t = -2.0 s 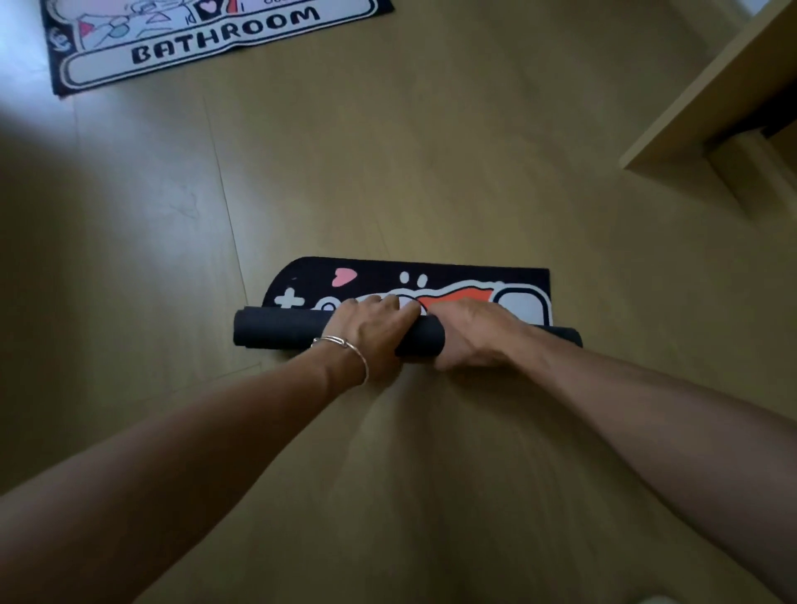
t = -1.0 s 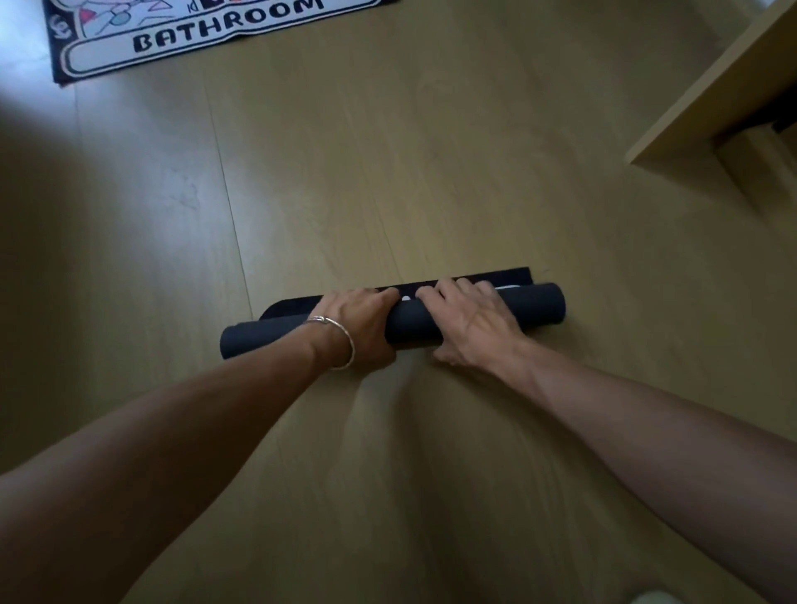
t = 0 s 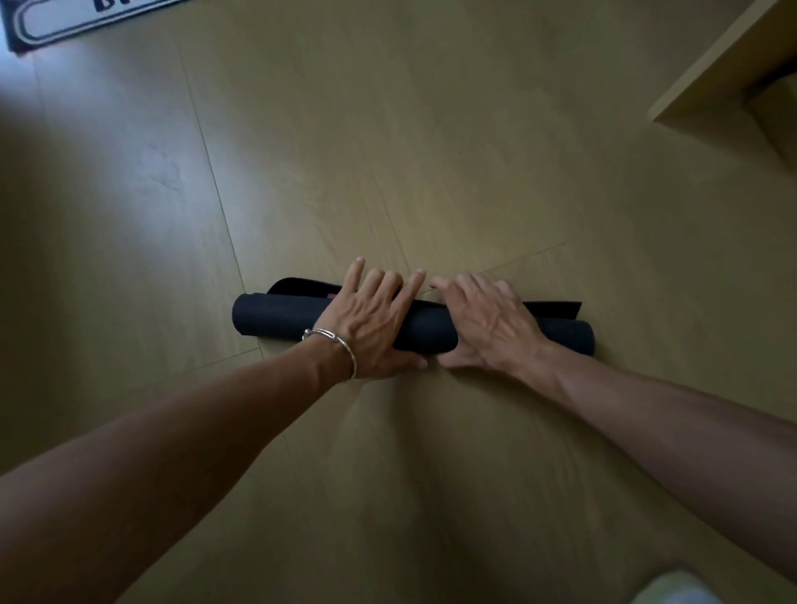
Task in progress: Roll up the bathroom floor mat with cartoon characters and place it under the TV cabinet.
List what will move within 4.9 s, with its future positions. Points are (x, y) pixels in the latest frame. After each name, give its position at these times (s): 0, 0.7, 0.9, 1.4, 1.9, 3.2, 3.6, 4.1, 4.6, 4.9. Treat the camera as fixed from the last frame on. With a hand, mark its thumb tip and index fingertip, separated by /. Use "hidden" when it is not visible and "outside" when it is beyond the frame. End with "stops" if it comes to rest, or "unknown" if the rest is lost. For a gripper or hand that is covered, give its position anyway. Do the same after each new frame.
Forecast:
cartoon bathroom mat with black backing: (416, 324) (426, 329) (426, 329) outside hidden hidden hidden hidden hidden hidden
left hand: (429, 354)/(421, 260) (423, 345)/(402, 304) (403, 327)/(411, 290) outside unknown
right hand: (431, 355)/(431, 278) (421, 352)/(445, 309) (425, 348)/(443, 312) (780, 10)/outside unknown

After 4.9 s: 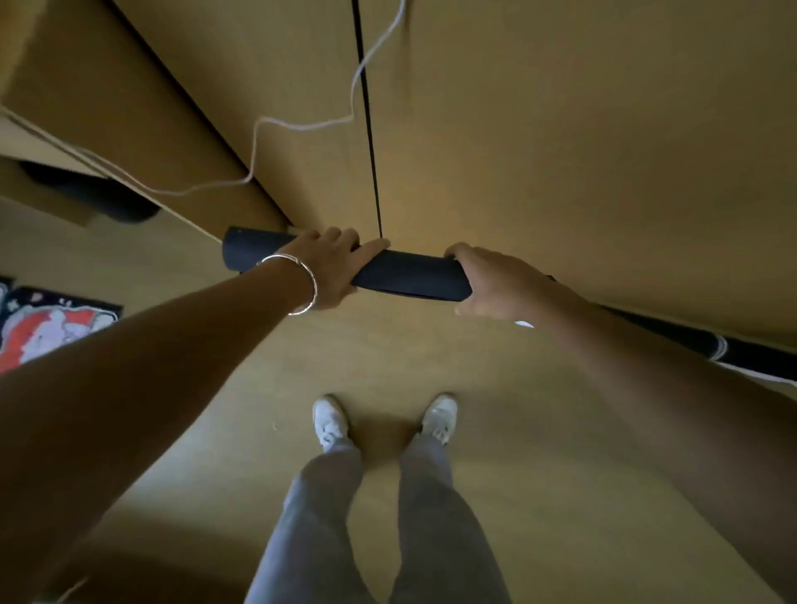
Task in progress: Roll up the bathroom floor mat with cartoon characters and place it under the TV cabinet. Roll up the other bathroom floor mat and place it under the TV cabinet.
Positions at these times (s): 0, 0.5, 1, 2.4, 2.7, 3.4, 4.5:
cartoon bathroom mat with black backing: (392, 271) (402, 292) (392, 290) (406, 266) (406, 266) hidden hidden
left hand: (362, 277)/(387, 227) (388, 294)/(399, 270) (376, 290)/(384, 276) (401, 292)/(411, 279) (365, 258)/(370, 247) unknown
right hand: (461, 304)/(449, 260) (442, 311)/(437, 294) (424, 304)/(421, 286) (410, 295)/(408, 285) (397, 278)/(401, 276) unknown

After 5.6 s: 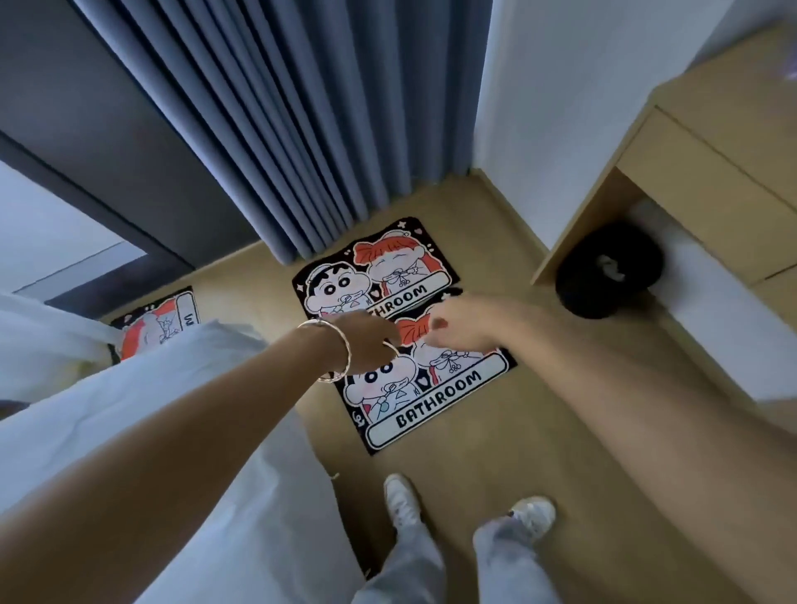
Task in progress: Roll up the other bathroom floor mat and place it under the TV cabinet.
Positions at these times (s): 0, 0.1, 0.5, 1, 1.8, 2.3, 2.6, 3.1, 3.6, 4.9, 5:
cartoon bathroom mat with black backing: (421, 371) (421, 371) (421, 371) (421, 371) (425, 366) (445, 373) (454, 373) (460, 381) stops
left hand: (394, 345)/(401, 342) (393, 354)/(398, 351) (385, 400)/(391, 399) (358, 438)/(363, 432) (352, 435)/(361, 420) (385, 436)/(388, 434) (412, 457)/(416, 448) (436, 454)/(438, 453) (435, 444)/(445, 439) (440, 448)/(443, 445) (440, 449)/(444, 445)
right hand: (422, 337)/(433, 336) (413, 357)/(425, 355) (426, 400)/(431, 399) (377, 446)/(382, 442) (366, 444)/(367, 435) (436, 455)/(437, 448) (463, 472)/(461, 471) (453, 471)/(455, 461) (450, 453)/(454, 450) (451, 461)/(449, 450) (452, 463)/(451, 450)

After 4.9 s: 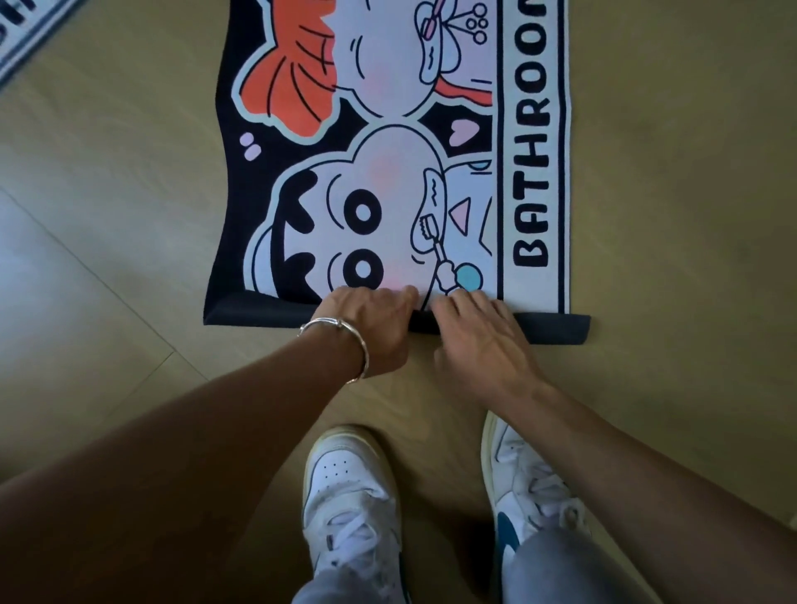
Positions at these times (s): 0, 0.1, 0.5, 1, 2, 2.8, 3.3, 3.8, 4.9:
cartoon bathroom mat with black backing: (398, 143) (395, 141) (392, 158) (395, 161) (390, 160) (387, 168) (383, 170) (387, 157) (387, 162)
left hand: (399, 310)/(406, 297) (402, 312)/(409, 298) (381, 319)/(382, 319) (385, 315)/(400, 303) (386, 317)/(395, 305) (380, 320)/(395, 313) (385, 322)/(394, 314) (389, 312)/(395, 302) (390, 313)/(408, 278)
right hand: (442, 331)/(427, 305) (445, 335)/(431, 304) (435, 336)/(423, 320) (448, 334)/(429, 311) (437, 336)/(422, 311) (442, 333)/(423, 309) (443, 336)/(425, 302) (449, 314)/(431, 283) (433, 308)/(423, 288)

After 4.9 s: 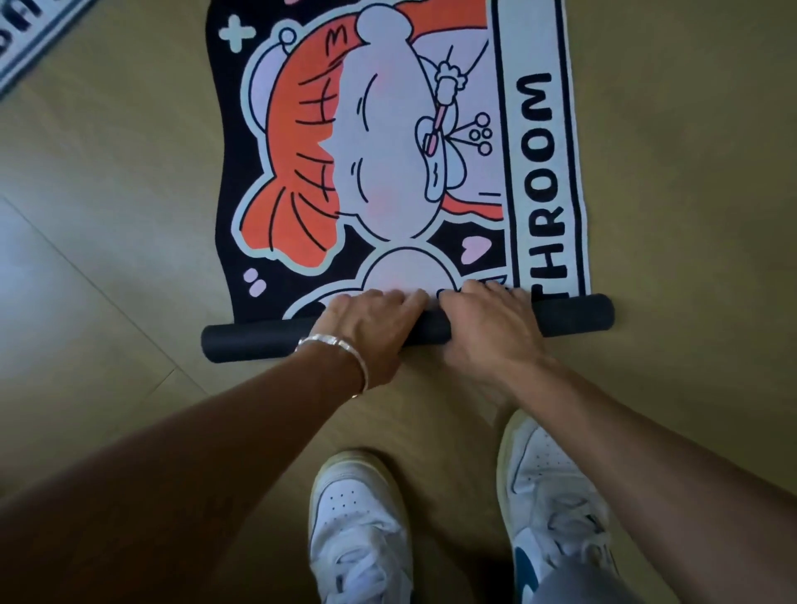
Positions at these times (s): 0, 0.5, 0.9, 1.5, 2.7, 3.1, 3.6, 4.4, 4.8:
cartoon bathroom mat with black backing: (401, 172) (404, 175) (402, 172) (405, 170) (402, 172) (399, 167) (400, 165) (398, 138) (398, 136)
left hand: (403, 329)/(422, 293) (401, 328)/(414, 291) (383, 338)/(405, 269) (404, 331)/(406, 277) (413, 326)/(402, 259) (421, 318)/(400, 254) (421, 291)/(398, 223) (430, 260)/(407, 178) (413, 265)/(402, 196)
right hand: (448, 325)/(438, 304) (453, 323)/(443, 307) (446, 315)/(440, 290) (427, 309)/(425, 285) (423, 306)/(438, 262) (429, 280)/(440, 228) (428, 266)/(437, 215) (429, 222)/(445, 175) (430, 258)/(447, 207)

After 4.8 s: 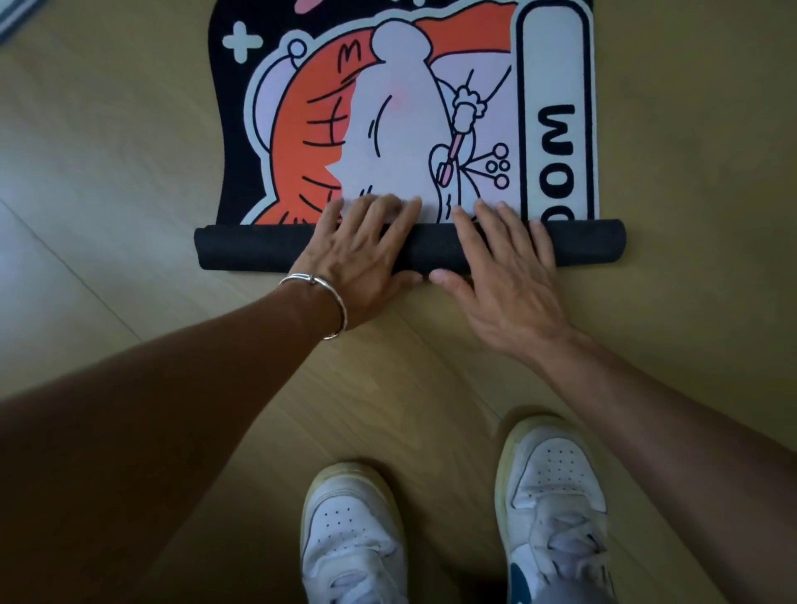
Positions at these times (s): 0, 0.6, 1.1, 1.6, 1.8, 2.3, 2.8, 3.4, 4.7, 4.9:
cartoon bathroom mat with black backing: (408, 132) (397, 191) (385, 220) (386, 213) (388, 205) (387, 195) (390, 202) (387, 294) (385, 264) (383, 265)
left hand: (418, 269)/(409, 195) (400, 330)/(396, 287) (409, 370)/(388, 311) (411, 317)/(384, 255) (409, 288)/(377, 211) (415, 285)/(384, 201) (398, 320)/(392, 250) (379, 420)/(391, 356) (392, 320)/(369, 268) (392, 332)/(370, 280)
right hand: (437, 264)/(456, 210) (453, 329)/(456, 282) (446, 369)/(454, 308) (428, 309)/(443, 253) (427, 278)/(440, 215) (418, 234)/(437, 175) (427, 321)/(441, 268) (433, 415)/(439, 369) (410, 246)/(429, 196) (411, 268)/(428, 226)

